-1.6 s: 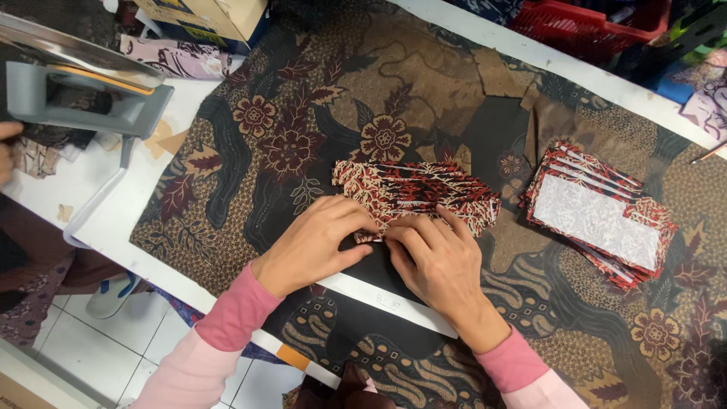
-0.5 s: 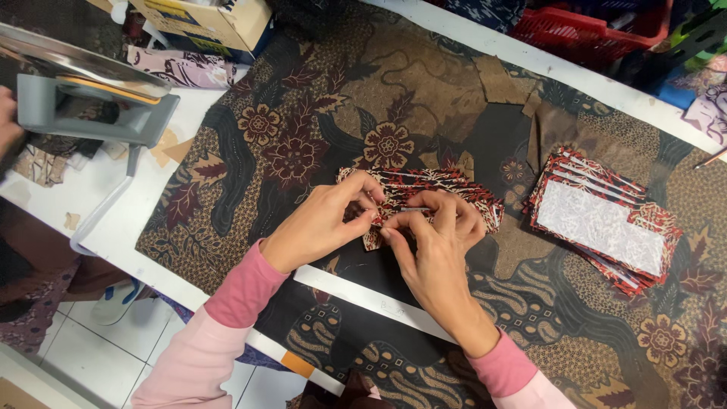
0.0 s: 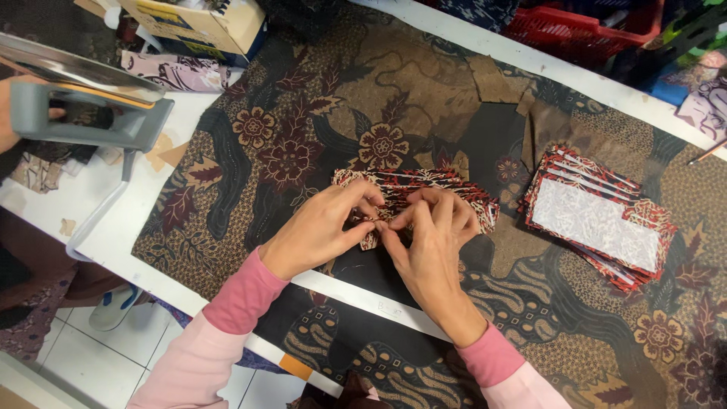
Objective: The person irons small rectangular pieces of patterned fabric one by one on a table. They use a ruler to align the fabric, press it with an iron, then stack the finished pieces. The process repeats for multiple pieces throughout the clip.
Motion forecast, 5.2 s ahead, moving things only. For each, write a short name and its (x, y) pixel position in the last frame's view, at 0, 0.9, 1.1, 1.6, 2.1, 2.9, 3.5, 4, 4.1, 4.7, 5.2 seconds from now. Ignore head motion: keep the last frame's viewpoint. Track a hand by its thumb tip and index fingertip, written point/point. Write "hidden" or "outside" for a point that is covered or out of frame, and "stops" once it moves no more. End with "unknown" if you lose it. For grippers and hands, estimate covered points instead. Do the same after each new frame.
white paper ruler strip: (370, 302) (368, 317) (377, 306) (513, 367) (545, 371) (539, 367) (536, 371) (540, 364) (541, 364) (540, 363) hidden
red patterned fabric piece: (416, 225) (431, 264) stops
red patterned fabric piece with white interfacing: hidden (586, 233) (593, 248) (546, 363) (547, 374) (545, 369) (545, 369) (550, 368) (548, 367) (549, 366) (541, 356)
left hand: (372, 225)/(376, 200) (370, 324)/(378, 308) (370, 309)/(373, 298) (524, 382)/(527, 367) (474, 350)/(479, 336) (480, 368)/(515, 360) (503, 385)/(506, 363) (499, 370)/(508, 358) (498, 366)/(512, 353) (493, 376)/(513, 356) (498, 343)/(496, 336)
right hand: (381, 228)/(399, 217) (586, 253)/(589, 245) (590, 281)/(594, 274) outside/(608, 394) (613, 404)/(664, 397) outside/(598, 392) outside/(597, 390) (598, 405)/(609, 395) (602, 405)/(614, 392) outside/(596, 388) (614, 398)/(602, 372)

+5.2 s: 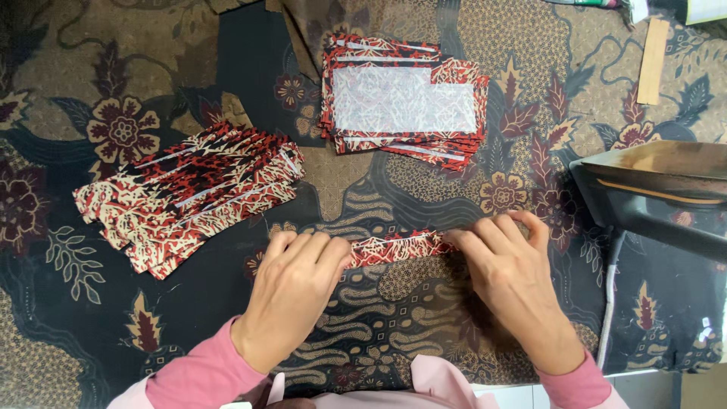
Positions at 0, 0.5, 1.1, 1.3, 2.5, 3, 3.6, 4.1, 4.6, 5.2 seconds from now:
white paper ruler strip: hidden hidden (212, 292) (151, 313) (148, 349) stops
grey and steel clothes iron: (657, 193) (657, 193) (657, 193) (657, 193) (501, 250) (404, 253) (401, 256) (456, 260) (551, 264) (619, 198)
red patterned fabric piece with white interfacing: (395, 248) (408, 247) (409, 245) (411, 244) (385, 245) hidden hidden (343, 258) (406, 245) (330, 214)
red patterned fabric piece with white interfacing: (404, 101) (404, 101) (404, 101) (404, 101) (404, 101) (403, 103) (416, 124) (420, 149) (436, 149) (436, 149)
left hand: (348, 261)/(344, 254) (351, 259)/(349, 252) (154, 300)/(156, 282) (312, 314)/(328, 277) (359, 283)/(374, 247) (375, 147)/(381, 130) (385, 145)/(377, 133) (382, 191)/(374, 182) (375, 239)/(373, 221) (302, 228)/(301, 210)
right hand: (468, 250)/(452, 233) (361, 332)/(380, 238) (358, 323)/(377, 237) (359, 323)/(376, 236) (485, 277)/(509, 247) (375, 291)/(396, 263) (379, 295)/(395, 263) (421, 279)/(454, 255) (514, 276)/(548, 258) (653, 231)/(632, 218)

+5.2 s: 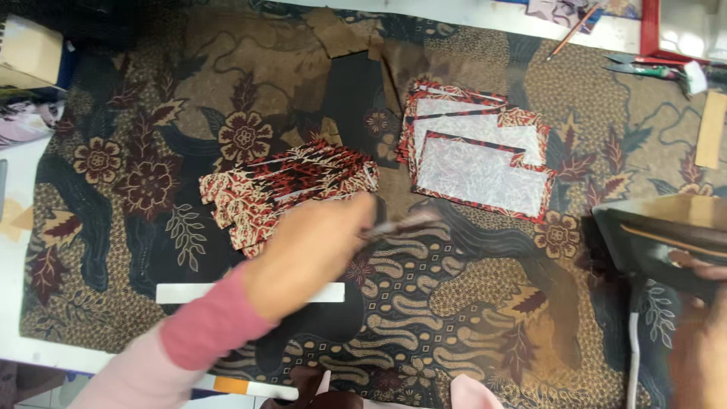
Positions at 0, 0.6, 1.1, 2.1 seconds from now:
white paper ruler strip: (250, 293) (238, 306) (320, 298) (465, 280)
red patterned fabric piece with white interfacing: (381, 229) (302, 231) stops
red patterned fabric piece with white interfacing: (482, 175) (467, 176) (463, 274) (469, 276)
left hand: (357, 237)/(358, 221) (284, 311)/(293, 273) (365, 299)/(366, 288) (394, 285)/(399, 262)
right hand: (713, 283)/(690, 270) (442, 249)/(458, 201) (456, 346)/(466, 307) (532, 307)/(531, 290)

